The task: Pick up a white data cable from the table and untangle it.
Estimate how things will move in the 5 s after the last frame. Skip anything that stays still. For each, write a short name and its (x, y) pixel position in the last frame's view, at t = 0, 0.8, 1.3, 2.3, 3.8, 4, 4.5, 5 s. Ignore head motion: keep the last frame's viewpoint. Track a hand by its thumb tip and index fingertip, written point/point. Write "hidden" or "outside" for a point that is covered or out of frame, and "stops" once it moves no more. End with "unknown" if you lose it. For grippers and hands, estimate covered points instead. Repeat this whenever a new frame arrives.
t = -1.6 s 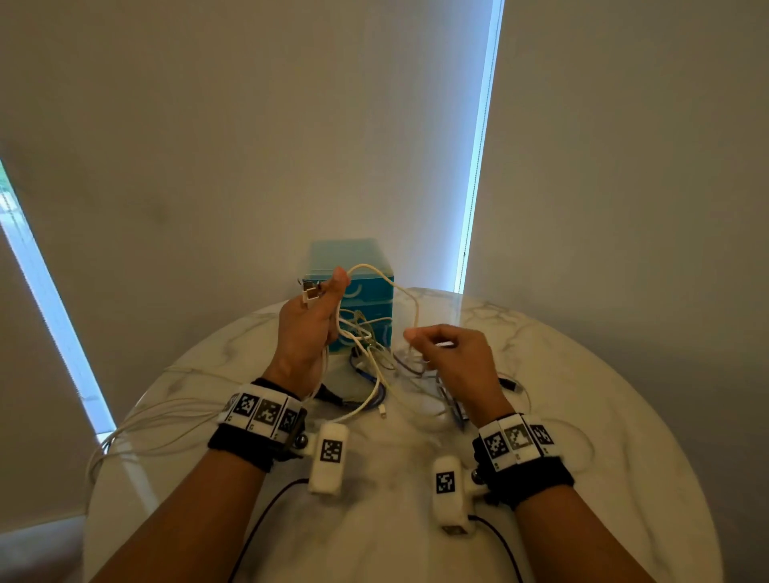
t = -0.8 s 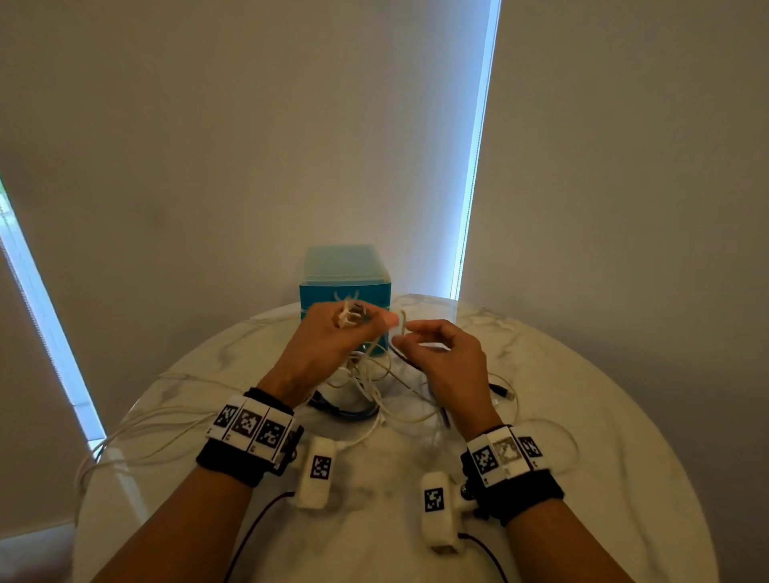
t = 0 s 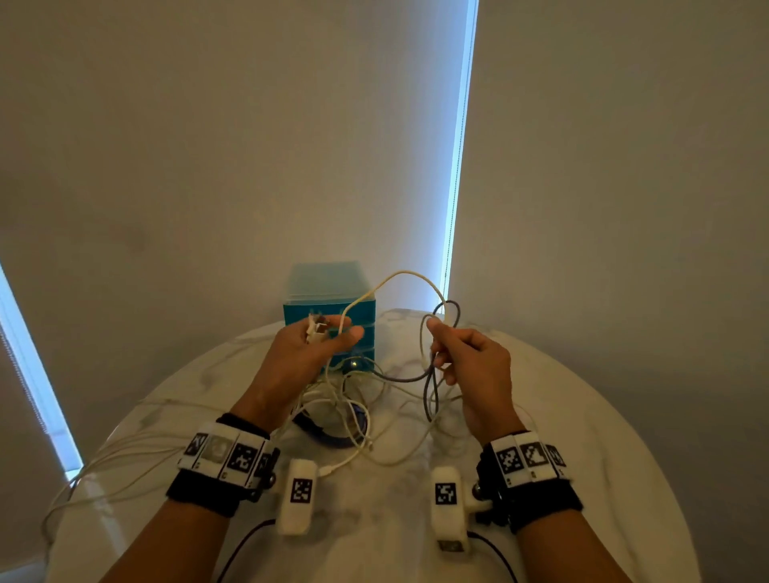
bunch of white data cables: (316, 329) (274, 322) (291, 327) (331, 345) (302, 329) (304, 329) (324, 360) (303, 339)
white data cable: (396, 274) (329, 318) (357, 308) (368, 366) (344, 361) (360, 342) (395, 344) (388, 335)
dark gray cable: (433, 367) (418, 375) (413, 390) (406, 409) stops
left hand: (353, 328)/(348, 323) (308, 300)/(309, 305) (322, 305)/(334, 315) (368, 330)/(374, 344) (331, 309)/(354, 320) (330, 308)/(357, 310) (362, 353)/(370, 368) (336, 320)/(346, 342)
right hand: (436, 322)/(436, 341) (434, 368)/(427, 363) (404, 343)/(404, 347) (425, 321)/(405, 338) (337, 377)/(339, 376) (358, 353)/(353, 374) (465, 301)/(438, 317) (458, 311)/(440, 317)

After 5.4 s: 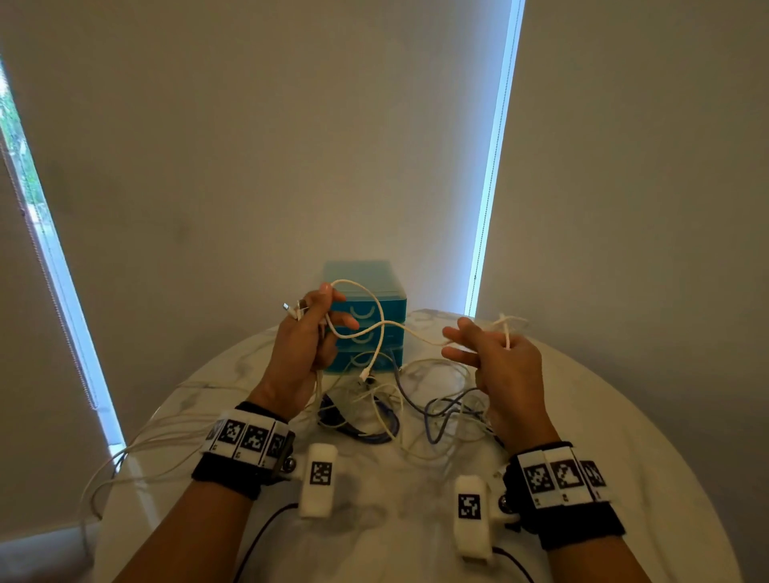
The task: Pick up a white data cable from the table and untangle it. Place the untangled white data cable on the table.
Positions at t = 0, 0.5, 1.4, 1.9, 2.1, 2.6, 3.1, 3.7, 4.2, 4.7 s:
bunch of white data cables: (297, 314) (376, 374) (270, 310) (235, 313) (242, 313) (279, 316) (264, 313) (238, 316) (259, 304) (255, 308)
white data cable: (394, 323) (431, 369) (473, 162) (306, 278) (310, 277) (349, 302) (343, 331) (294, 292) (351, 316) (296, 291)
left hand: (320, 290)/(342, 303) (414, 383)/(426, 392) (294, 278)/(306, 313) (211, 279)/(254, 324) (230, 280)/(268, 309) (301, 292)/(306, 325) (291, 272)/(292, 321) (234, 270)/(261, 331) (233, 264)/(277, 303) (238, 267)/(269, 310)
right hand: (464, 321)/(469, 343) (447, 322)/(433, 325) (575, 200)/(576, 188) (291, 282)/(275, 299) (319, 317)/(300, 333) (323, 302)/(334, 311) (342, 267)/(351, 290) (230, 234)/(233, 256) (392, 239)/(386, 223) (313, 245)/(306, 247)

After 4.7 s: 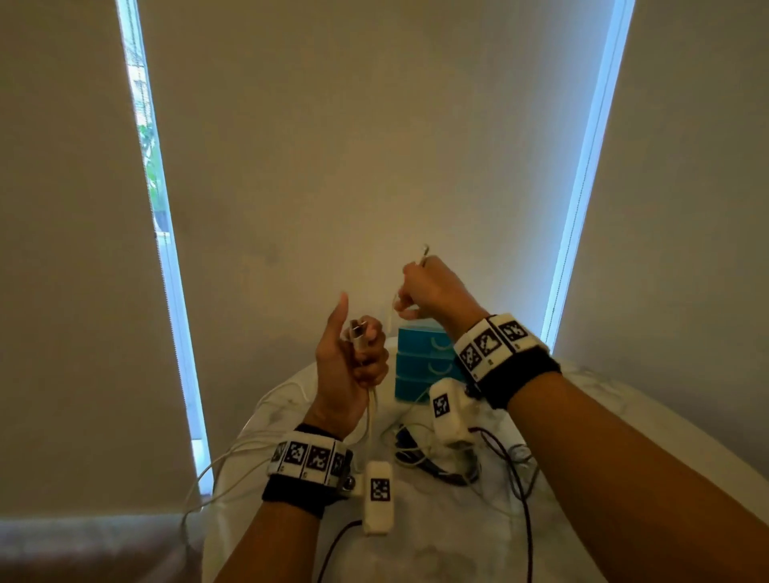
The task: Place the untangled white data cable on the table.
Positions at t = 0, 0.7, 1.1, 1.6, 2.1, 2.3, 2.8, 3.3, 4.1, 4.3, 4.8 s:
bunch of white data cables: (357, 338) (353, 331) (393, 346) (422, 362) (373, 331) (385, 338) (430, 377) (391, 348) (409, 355) (432, 365) (434, 374)
white data cable: (392, 322) (384, 358) (419, 379) (427, 396) hidden hidden hidden hidden hidden hidden hidden
white cable with orange protector: (577, 474) (577, 474) (577, 474) (577, 474) (577, 474) (462, 430) (496, 393) (470, 377) (511, 359) (513, 398) (499, 427)
dark gray cable: (523, 469) (523, 469) (523, 469) (523, 469) (523, 469) (523, 469) (523, 469) (589, 503) (625, 466) (622, 473) (584, 482)
left hand: (344, 297)/(370, 340) (332, 297)/(372, 321) (382, 325)/(411, 334) (439, 341)/(448, 373) (395, 319)/(395, 332) (406, 325)/(409, 340) (472, 382)/(466, 378) (416, 333)/(422, 347) (443, 349)/(432, 349) (476, 374)/(463, 353) (473, 379)/(468, 388)
right hand: (407, 277)/(400, 278) (384, 355)/(384, 359) (451, 365)/(435, 359) (428, 391)/(419, 394) (464, 372)/(466, 365) (457, 419)/(455, 415) (519, 379)/(513, 372) (489, 443)/(491, 426) (566, 378)/(567, 377) (539, 380)/(543, 382) (493, 405)/(502, 388)

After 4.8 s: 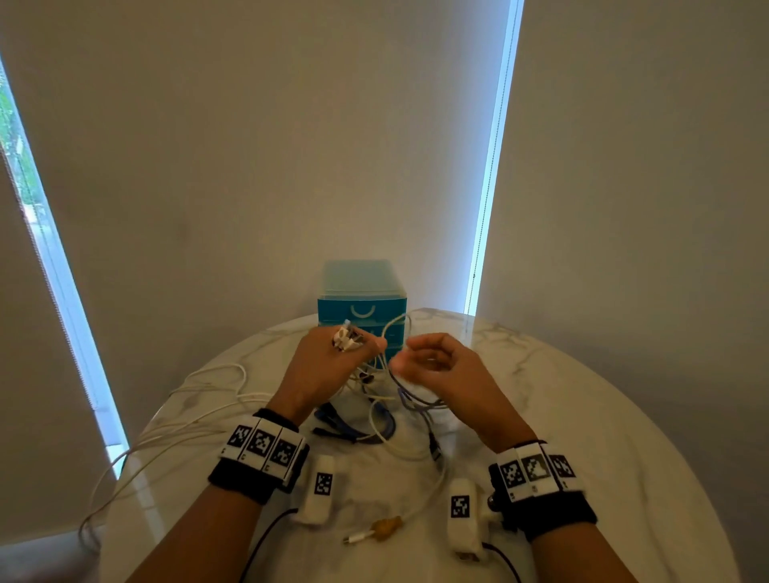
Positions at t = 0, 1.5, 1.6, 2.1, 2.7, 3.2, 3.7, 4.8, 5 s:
bunch of white data cables: (345, 339) (317, 323) (317, 324) (346, 344) (330, 334) (332, 332) (344, 345) (335, 352) (335, 344)
white cable with orange protector: (396, 379) (391, 338) (390, 318) (446, 306) (393, 342) (394, 333) (426, 357) (428, 301) (428, 336)
dark gray cable: (418, 400) (476, 359) (424, 377) (524, 404) stops
left hand: (382, 340)/(379, 349) (358, 307)/(364, 313) (359, 310)/(365, 316) (380, 338)/(391, 350) (373, 323)/(375, 344) (374, 340)/(372, 342) (382, 340)/(378, 366) (375, 355)/(373, 363) (373, 342)/(372, 353)
right hand: (398, 361)/(409, 346) (402, 363)/(396, 369) (441, 340)/(435, 346) (527, 309)/(518, 306) (385, 374)/(399, 373) (386, 371)/(394, 367) (478, 329)/(462, 332) (471, 304)/(458, 317) (469, 320)/(488, 325)

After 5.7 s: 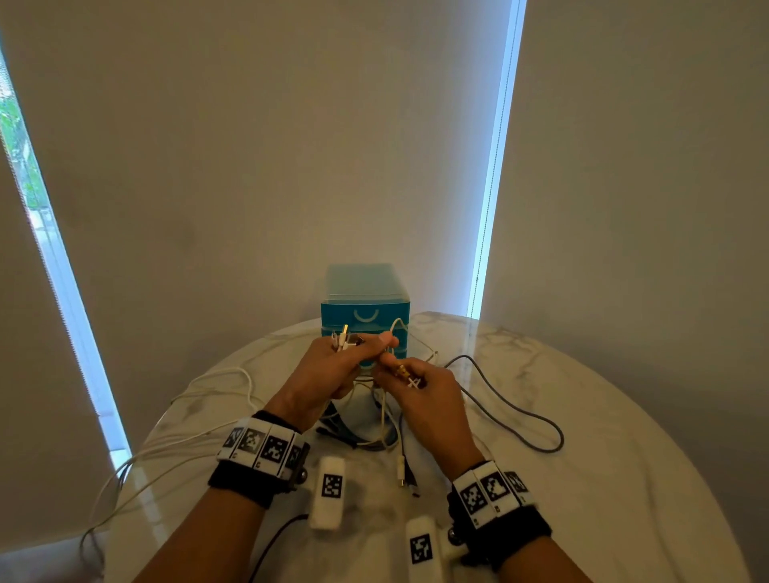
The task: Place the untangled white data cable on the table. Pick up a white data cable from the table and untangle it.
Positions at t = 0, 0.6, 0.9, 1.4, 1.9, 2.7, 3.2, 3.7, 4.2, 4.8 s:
bunch of white data cables: (344, 343) (337, 353) (332, 344) (336, 346) (304, 326) (211, 314) (280, 312) (325, 331) (327, 339) (332, 354)
white cable with orange protector: (400, 325) (470, 364) (426, 326) (399, 332) (364, 305) (285, 313) (334, 332) (339, 364) (338, 370) (339, 362)
left hand: (380, 332)/(390, 343) (369, 348)/(371, 366) (358, 323)/(373, 342) (378, 344)/(377, 353) (339, 314)/(350, 330) (221, 278)/(252, 322) (254, 275)/(299, 308) (350, 325)/(344, 340) (358, 337)/(350, 359) (334, 306)/(356, 351)
right hand: (381, 364)/(380, 370) (531, 327)/(512, 325) (440, 334)/(424, 341) (414, 333)/(402, 335) (356, 364)/(374, 365) (309, 256)/(290, 273) (368, 308)/(365, 314) (330, 374)/(332, 385) (333, 380)/(326, 393) (338, 372)/(331, 390)

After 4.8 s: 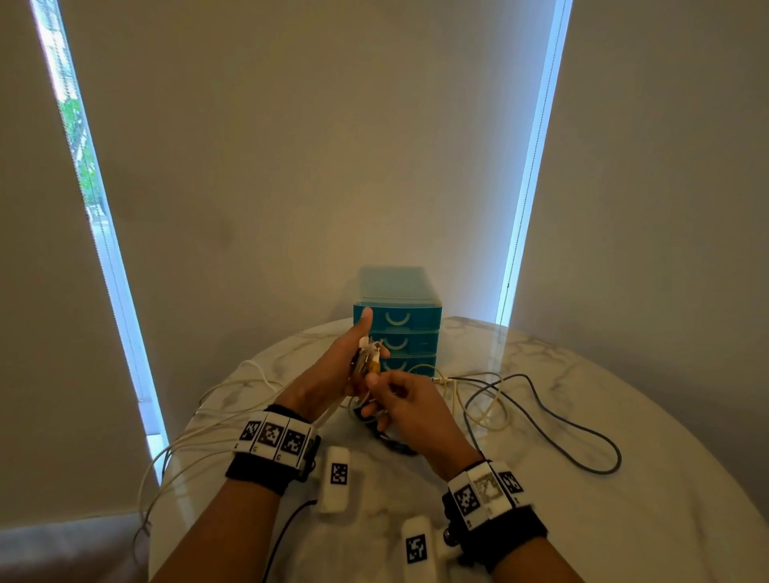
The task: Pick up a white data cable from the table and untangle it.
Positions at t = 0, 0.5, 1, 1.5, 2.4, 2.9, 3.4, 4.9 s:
bunch of white data cables: (367, 356) (331, 317) (361, 336) (375, 350) (367, 337) (356, 335) (365, 342) (345, 332)
off-white data cable: (475, 397) (475, 397) (475, 397) (455, 413) (420, 353) (437, 359) (437, 370) (426, 384)
dark gray cable: (559, 421) (559, 421) (499, 429) (516, 462) (515, 409) (501, 386) (505, 400) (505, 400)
left hand: (371, 309)/(390, 354) (353, 301)/(366, 325) (387, 321)/(387, 349) (412, 345)/(402, 368) (403, 328)/(403, 335) (390, 325)/(394, 330) (398, 330)/(403, 340) (367, 316)/(377, 335)
right hand: (372, 374)/(364, 392) (393, 356)/(392, 373) (477, 347)/(471, 357) (462, 396)/(468, 408) (440, 408)/(448, 383) (516, 391)/(508, 379) (506, 363)/(510, 358) (508, 381)/(497, 387)

